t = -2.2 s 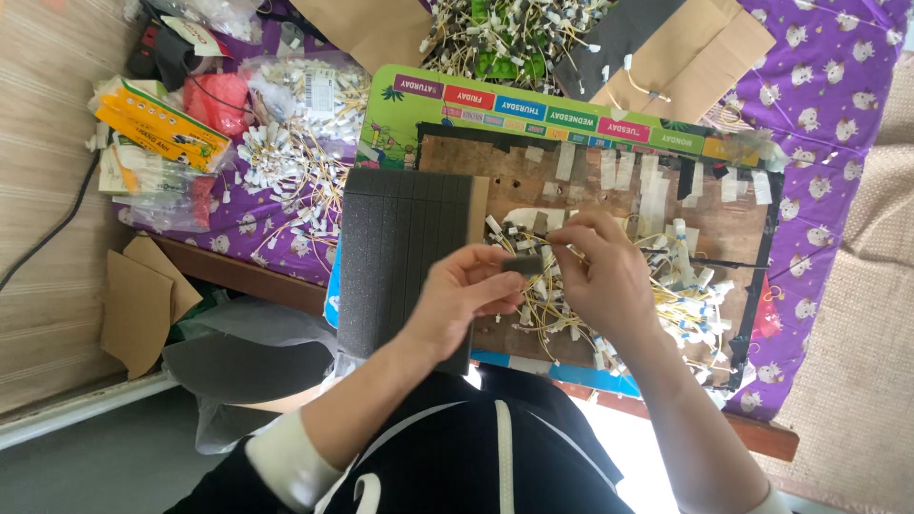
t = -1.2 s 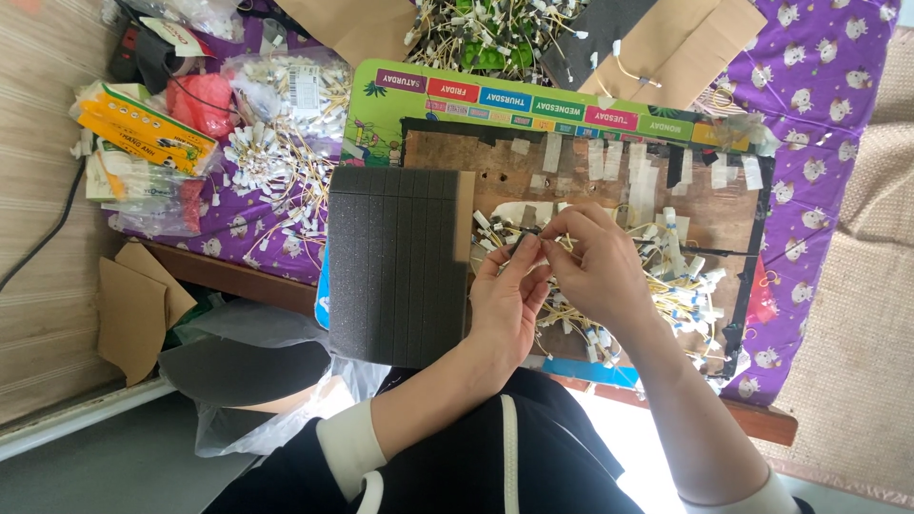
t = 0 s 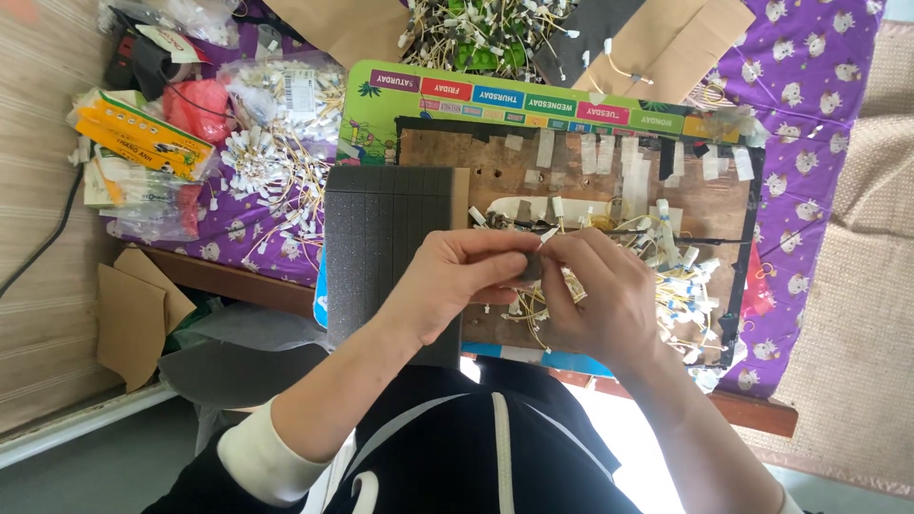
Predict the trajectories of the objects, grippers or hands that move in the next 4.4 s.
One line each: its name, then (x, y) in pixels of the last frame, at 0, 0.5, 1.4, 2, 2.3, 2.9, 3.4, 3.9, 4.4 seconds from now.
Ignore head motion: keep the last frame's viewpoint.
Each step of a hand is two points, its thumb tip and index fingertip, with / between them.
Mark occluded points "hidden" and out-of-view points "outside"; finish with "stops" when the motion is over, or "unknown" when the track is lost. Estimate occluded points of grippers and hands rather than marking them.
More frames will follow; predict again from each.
yellow wire with white connectors: hidden hidden hidden (518, 224) (499, 220) (527, 223) (526, 221) (527, 224) (535, 246)
small dark grey foam strip: hidden hidden hidden hidden (446, 273) (518, 240) (514, 234) (518, 227) (530, 257)
left hand: (525, 263)/(537, 241) (492, 219)/(519, 200) (463, 184)/(479, 162) (444, 269)/(446, 269) (440, 278)/(443, 274) (511, 256)/(504, 247) (512, 246)/(505, 243) (522, 224)/(500, 233) (524, 257)/(535, 231)
right hand: (550, 254)/(540, 258) (546, 260)/(542, 267) (611, 250)/(611, 249) (526, 232)/(517, 226) (511, 227)/(504, 225) (534, 233)/(529, 200) (533, 231)/(527, 202) (539, 226)/(534, 224) (546, 243)/(534, 242)

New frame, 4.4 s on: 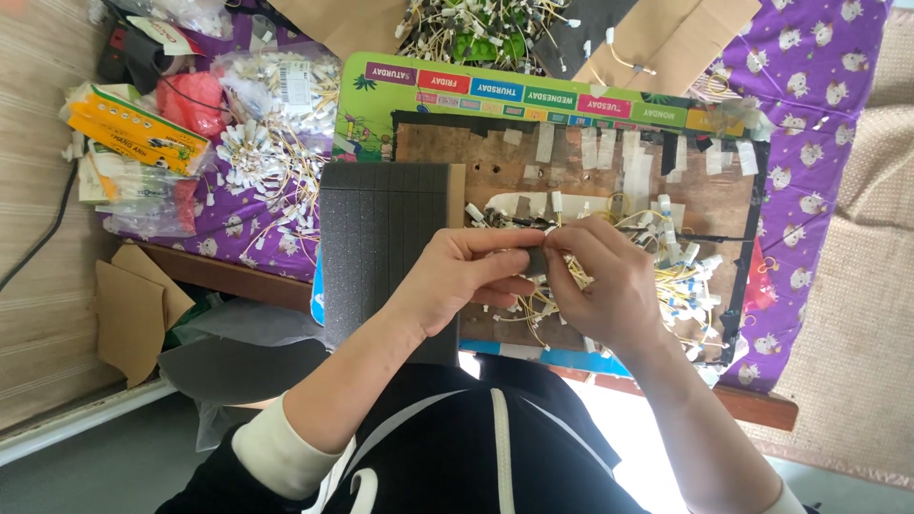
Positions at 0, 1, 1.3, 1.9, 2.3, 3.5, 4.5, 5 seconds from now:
yellow wire with white connectors: (540, 250) (496, 215) hidden hidden hidden hidden hidden hidden
yellow wire with white connectors: hidden hidden hidden (522, 226) (499, 223) (531, 222) (530, 244) (519, 254)
small dark grey foam strip: hidden hidden hidden hidden (451, 302) (520, 231) (525, 256) (518, 248)
left hand: (528, 262)/(539, 234) (535, 227)/(534, 189) (460, 185)/(470, 169) (454, 302)/(462, 295) (454, 306)/(454, 306) (517, 240)/(507, 235) (516, 240)/(530, 233) (488, 218)/(511, 197)
right hand: (551, 246)/(538, 246) (568, 234)/(553, 235) (555, 268)/(550, 258) (543, 234)/(525, 227) (509, 228)/(497, 228) (539, 233)/(536, 215) (545, 244)/(534, 246) (545, 262)/(535, 261)

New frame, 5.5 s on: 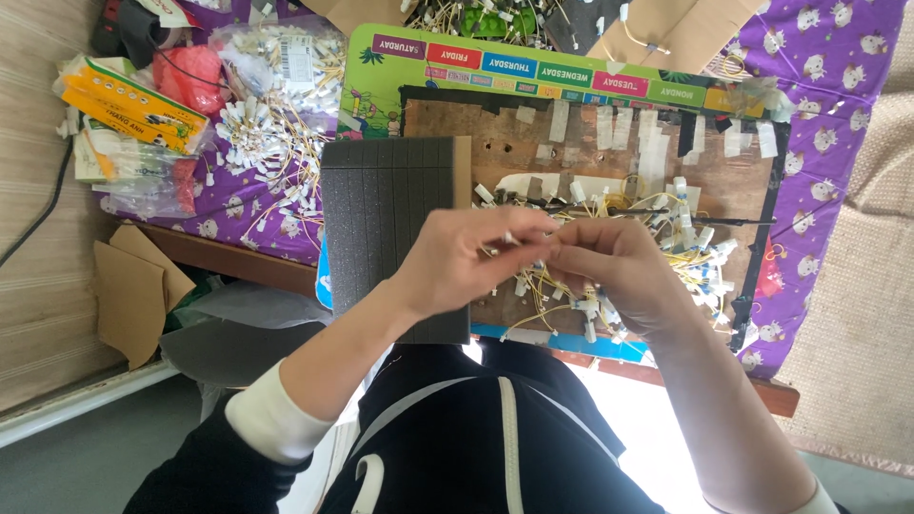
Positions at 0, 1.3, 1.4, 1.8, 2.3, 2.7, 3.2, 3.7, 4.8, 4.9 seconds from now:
yellow wire with white connectors: hidden (543, 220) (538, 204) (539, 205) (545, 206) (546, 204) (542, 216) (548, 225) (487, 118) (487, 118)
small dark grey foam strip: hidden hidden hidden (459, 302) (536, 220) (534, 211) (535, 197) (547, 222) hidden hidden
left hand: (546, 256)/(565, 229) (450, 312)/(471, 291) (455, 307)/(463, 297) (459, 307)/(456, 302) (538, 238)/(523, 235) (536, 222)/(520, 226) (481, 164)/(543, 206) (532, 215)/(541, 190) (463, 274)/(465, 259) (458, 333)/(469, 302)
right hand: (549, 253)/(542, 260) (553, 228)/(544, 219) (556, 214)/(543, 203) (548, 206)/(539, 204) (553, 210)/(551, 204) (556, 212)/(554, 204) (557, 212)/(546, 218) (575, 228)/(561, 230) (613, 242)/(605, 235) (612, 229)/(603, 225)

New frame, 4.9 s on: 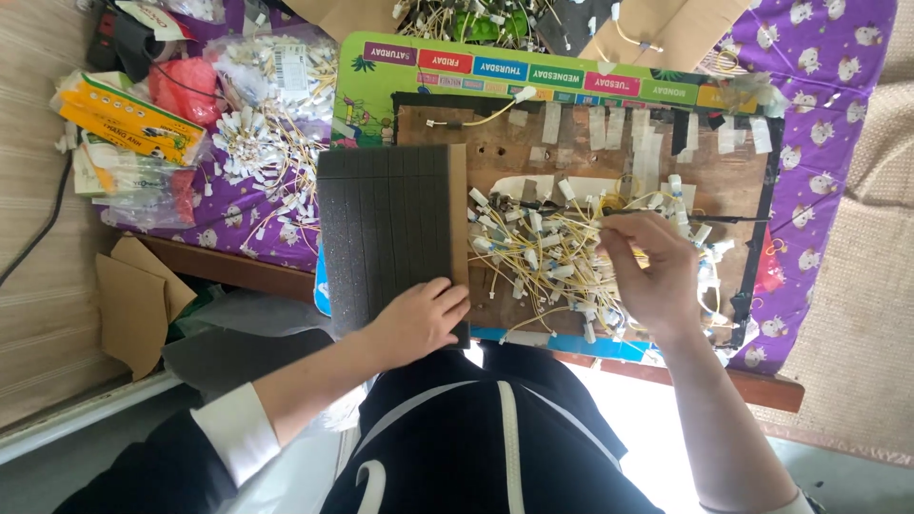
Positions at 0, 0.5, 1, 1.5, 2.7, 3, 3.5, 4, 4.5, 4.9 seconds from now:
yellow wire with white connectors: (596, 226) (514, 207) (525, 206) (527, 203) (537, 200) (532, 231) (524, 245) (459, 168) hidden hidden
small dark grey foam strip: hidden (461, 342) (498, 254) (545, 255) (529, 203) (522, 236) (525, 241) hidden hidden hidden
left hand: (457, 337)/(467, 305) (483, 361)/(460, 370) (486, 257)/(476, 221) (539, 270)/(535, 257) (493, 208)/(537, 231) (499, 205)/(529, 217) (483, 194)/(521, 192) (503, 172)/(506, 156) (428, 176)/(449, 157) (430, 185)/(428, 168)
right hand: (607, 230)/(597, 226) (520, 206)/(514, 209) (533, 208)/(528, 209) (541, 207)/(529, 206) (552, 201)/(549, 201) (544, 235)/(538, 235) (550, 253)/(546, 254) (611, 205)/(597, 192) (579, 223)/(578, 219) (595, 204)/(588, 202)

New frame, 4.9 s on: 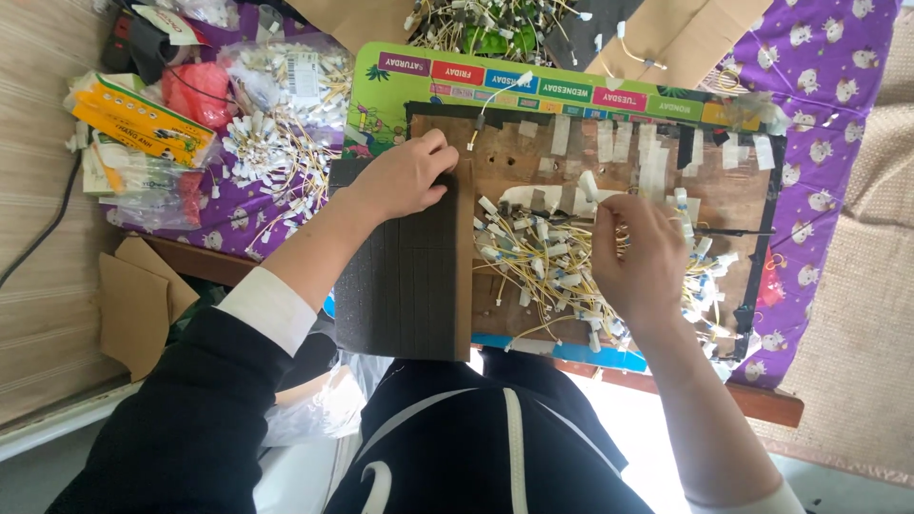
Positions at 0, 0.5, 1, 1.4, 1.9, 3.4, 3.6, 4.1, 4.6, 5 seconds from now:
yellow wire with white connectors: (601, 204) (620, 199) (537, 207) (543, 213) (555, 216) (554, 234) (548, 225) (547, 245) hidden hidden
small dark grey foam strip: (447, 174) (450, 165) (450, 168) (488, 178) (489, 192) (545, 244) (547, 225) (547, 244) hidden hidden
left hand: (441, 191)/(440, 174) (449, 181)/(437, 171) (449, 186)/(436, 183) (498, 202)/(481, 186) (493, 214)/(478, 207) (545, 231)/(560, 218) (562, 244)/(547, 196) (550, 278)/(557, 181) (520, 167)/(515, 137) (448, 206)/(462, 181)
right hand: (605, 213)/(598, 210) (604, 215)/(630, 193) (554, 210)/(547, 202) (562, 214)/(554, 217) (568, 228)/(556, 205) (575, 227)/(567, 228) (574, 235)/(568, 237) (572, 251)/(565, 254) (628, 221)/(618, 207) (576, 232)/(568, 228)

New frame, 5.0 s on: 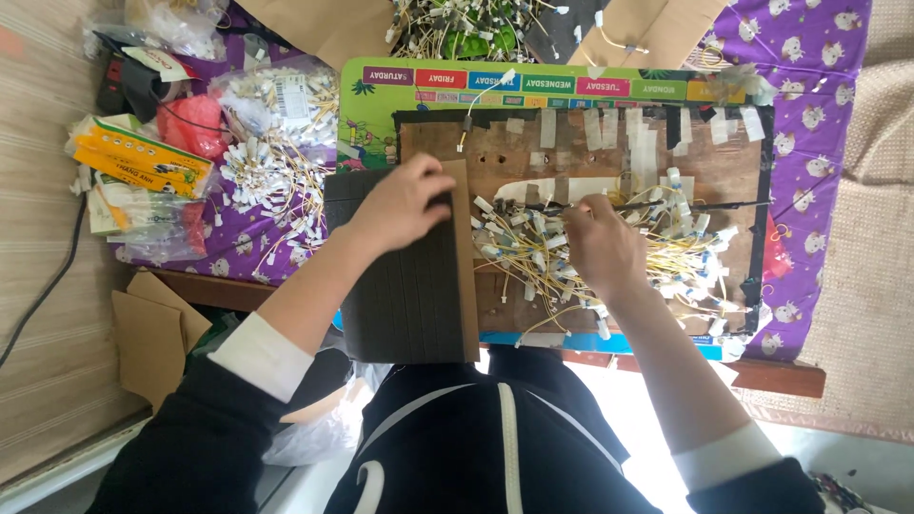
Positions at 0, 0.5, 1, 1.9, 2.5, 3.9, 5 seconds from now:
yellow wire with white connectors: hidden (565, 211) (531, 206) (522, 204) (540, 203) (542, 206) (541, 228)
small dark grey foam strip: hidden (444, 205) (462, 188) (501, 182) (498, 204) (534, 208) (538, 223)
left hand: (444, 211)/(455, 186) (447, 233)/(436, 219) (469, 205)/(455, 202) (508, 206)/(493, 190) (499, 229)/(485, 215) (539, 213)/(520, 226) (530, 214)/(533, 182)
right hand: (573, 224)/(565, 220) (574, 217)/(566, 215) (543, 208)/(537, 210) (545, 204)/(542, 218) (553, 209)/(541, 202) (554, 212)/(544, 196) (567, 231)/(557, 232)

